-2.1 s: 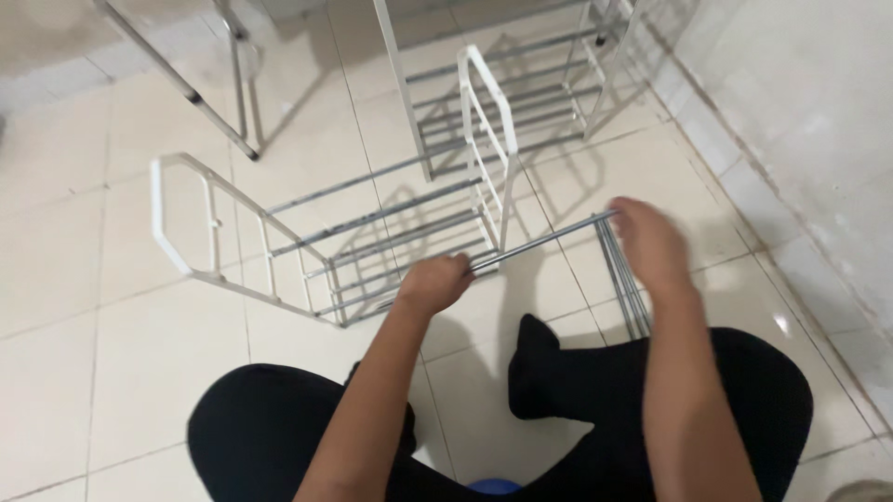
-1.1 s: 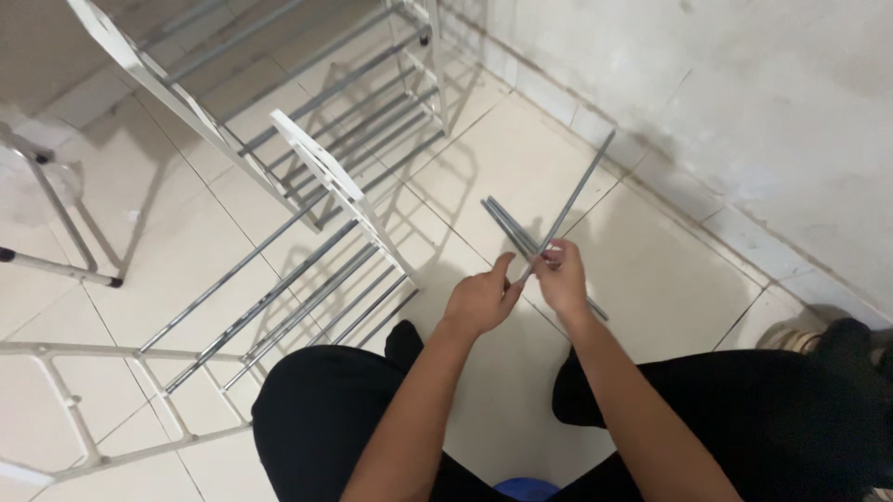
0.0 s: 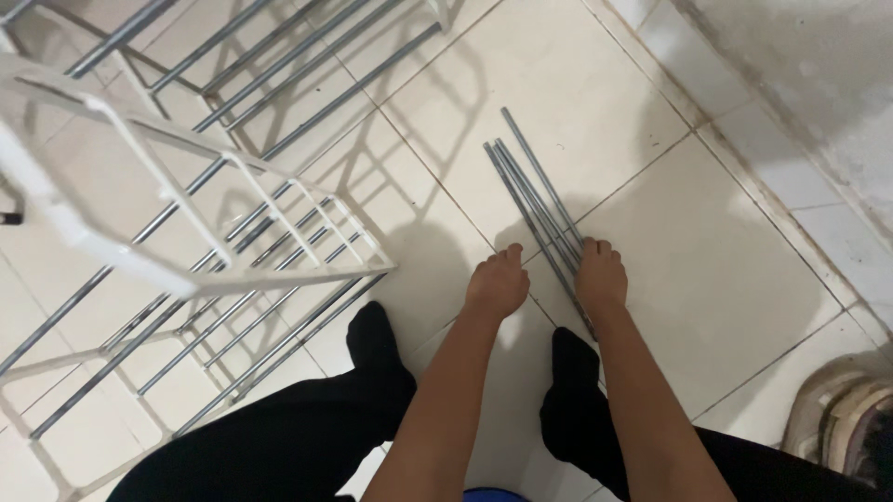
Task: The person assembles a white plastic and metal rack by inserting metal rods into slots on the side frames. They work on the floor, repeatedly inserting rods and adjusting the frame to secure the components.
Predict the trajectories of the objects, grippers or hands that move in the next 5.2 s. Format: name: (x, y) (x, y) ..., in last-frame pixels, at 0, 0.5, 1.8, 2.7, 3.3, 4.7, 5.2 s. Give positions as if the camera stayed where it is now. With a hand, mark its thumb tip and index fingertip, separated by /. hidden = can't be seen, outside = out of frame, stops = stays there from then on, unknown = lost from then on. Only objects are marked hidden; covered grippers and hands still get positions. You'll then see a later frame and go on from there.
white plastic rack with metal rods: (174, 293) (174, 293) (272, 269) (273, 301) (266, 295) (293, 306) (293, 313)
gray metal rod: (160, 318) (160, 318) (229, 298) (251, 324) (220, 333) (275, 328) (260, 349)
left hand: (524, 273)/(515, 254) (506, 296)/(494, 273) (114, 440)/(34, 425) (42, 440)/(79, 430) (51, 431)/(92, 417) (100, 425)/(78, 410) (90, 431)/(76, 415)
right hand: (587, 269)/(589, 242) (536, 269)/(544, 243) (175, 365)/(157, 344) (160, 387)/(195, 360) (114, 427)/(91, 409) (96, 394)/(151, 393) (98, 418)/(127, 403)

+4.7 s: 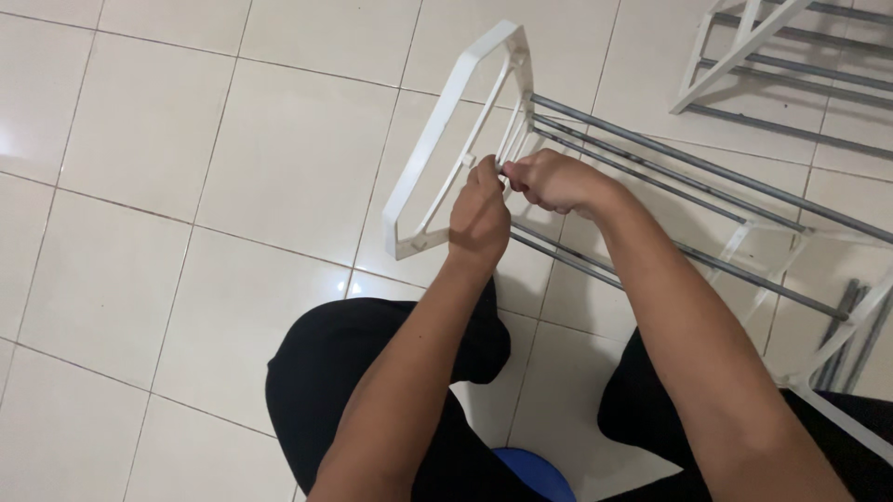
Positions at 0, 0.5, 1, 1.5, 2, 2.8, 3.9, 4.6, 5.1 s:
white plastic rack with metal rods: (649, 230) (657, 238) (666, 244) (661, 243) (663, 240) (667, 252) (662, 246) (659, 248) (663, 242)
gray metal rod: (670, 244) (664, 252) (674, 261) (668, 254) (670, 257) (671, 269) (662, 268) stops
right hand: (503, 158)/(517, 190) (506, 180)/(519, 186) (512, 175)/(522, 183) (520, 182)/(535, 191) (526, 186)/(527, 176) (521, 185)/(522, 189) (514, 184)/(512, 183) (511, 176)/(514, 173) (513, 176)/(517, 178)

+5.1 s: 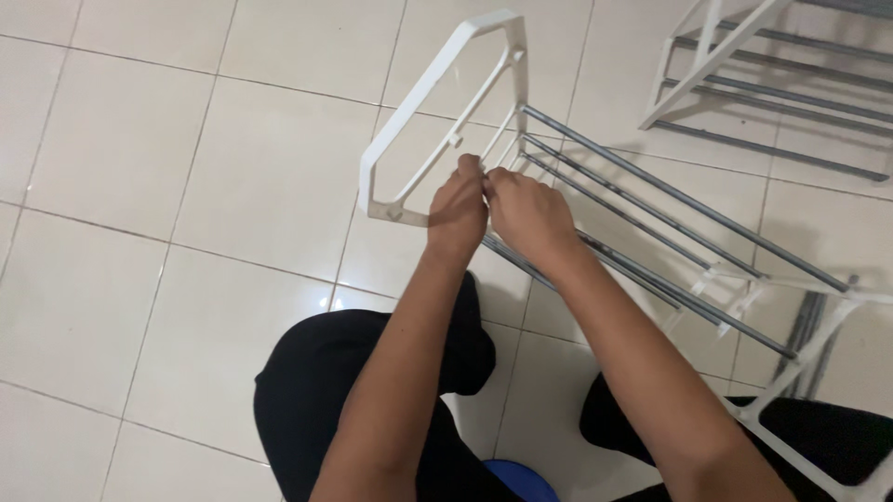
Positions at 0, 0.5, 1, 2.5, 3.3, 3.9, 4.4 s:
white plastic rack with metal rods: (635, 248) (612, 225) (630, 228) (577, 216) (576, 217) stops
gray metal rod: (638, 269) (609, 234) (627, 234) (559, 213) (589, 232) (576, 234) (573, 233)
left hand: (475, 186)/(473, 169) (450, 184)/(457, 154) (471, 209)/(465, 184) (731, 238)/(721, 242) (720, 266)/(748, 237) (738, 257)/(732, 248) (732, 268)/(728, 240)
right hand: (490, 188)/(495, 190) (671, 263)/(732, 241) (742, 291)/(791, 287) (775, 267)/(778, 262) (771, 261)/(775, 259) (767, 267)/(773, 261) (752, 270)/(767, 256)

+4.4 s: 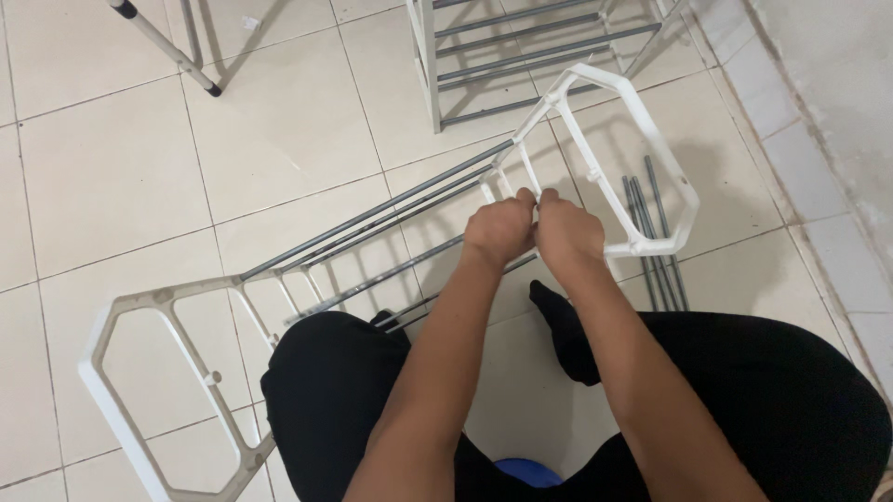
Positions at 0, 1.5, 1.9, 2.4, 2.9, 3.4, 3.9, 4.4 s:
white plastic rack with metal rods: (398, 254) (397, 254) (398, 254) (393, 258) (389, 248) (389, 250) (389, 246) (350, 261)
gray metal rod: (409, 264) (412, 265) (406, 265) (401, 274) (390, 249) (391, 248) (407, 237) (376, 252)
left hand: (533, 229)/(520, 210) (533, 215)/(532, 198) (535, 203)/(520, 207) (530, 207)/(515, 208) (513, 217)/(511, 220) (519, 215)/(514, 207) (516, 206)/(506, 204) (460, 214)/(466, 200)
right hand: (542, 225)/(548, 209) (554, 214)/(554, 204) (552, 218)/(548, 210) (544, 214)/(548, 211) (543, 228)/(548, 220) (550, 219)/(553, 210) (550, 208)/(552, 201) (495, 176)/(496, 170)

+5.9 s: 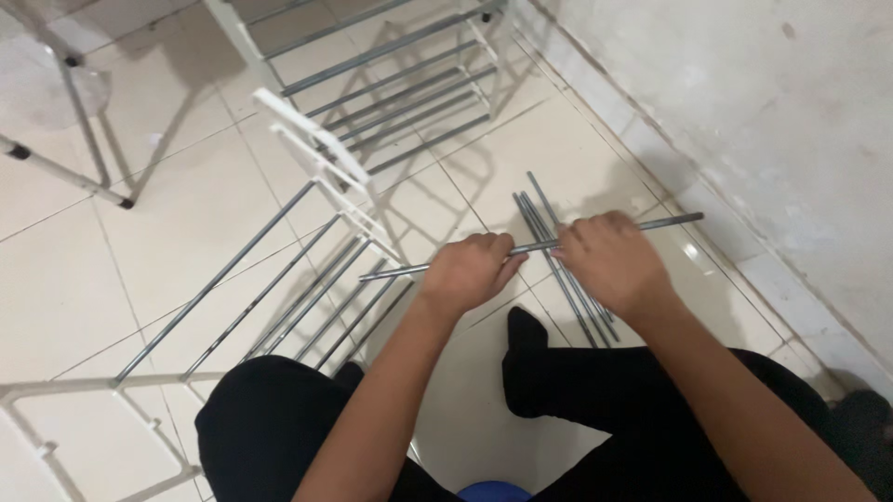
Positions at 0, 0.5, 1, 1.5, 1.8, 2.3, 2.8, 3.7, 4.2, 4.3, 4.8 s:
white plastic rack with metal rods: (251, 314) (251, 314) (251, 314) (251, 314) (251, 314) (251, 314) (299, 304) (336, 294) (385, 296) (383, 297) (393, 299)
gray metal rod: (533, 247) (600, 226) (569, 248) (564, 248) (566, 250) (566, 250) (566, 250) hidden hidden hidden hidden
left hand: (525, 258)/(502, 252) (493, 222)/(486, 204) (514, 261)/(508, 245) (510, 268)/(507, 253) (498, 268)/(494, 251) (405, 271)/(390, 265) (266, 348)/(236, 345) (125, 360)/(66, 382) (147, 349)/(149, 352) (145, 347)/(150, 351) (146, 337)/(159, 337)
right hand: (558, 258)/(562, 233) (626, 241)/(627, 237) (579, 283)/(584, 273) (565, 266)/(573, 264) (521, 238)/(523, 237) (394, 251)/(396, 228) (374, 305)/(390, 297) (371, 296)/(383, 253) (212, 332)/(194, 306) (198, 339)/(186, 317) (198, 313)/(231, 315)

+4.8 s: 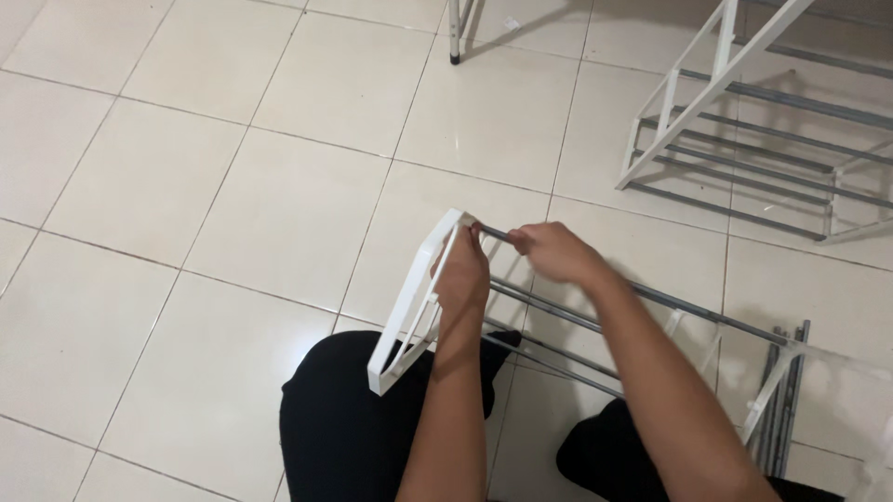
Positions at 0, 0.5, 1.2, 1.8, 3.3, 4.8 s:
left hand: (477, 227)/(475, 230) (480, 222)/(480, 228) (480, 225)/(479, 227) (484, 223)/(481, 226) (495, 224)/(491, 215) (499, 230)/(496, 221)
right hand: (513, 234)/(525, 253) (497, 233)/(505, 219) (494, 233)/(509, 230) (499, 230)/(503, 228) (519, 224)/(526, 237) (504, 225)/(505, 231)

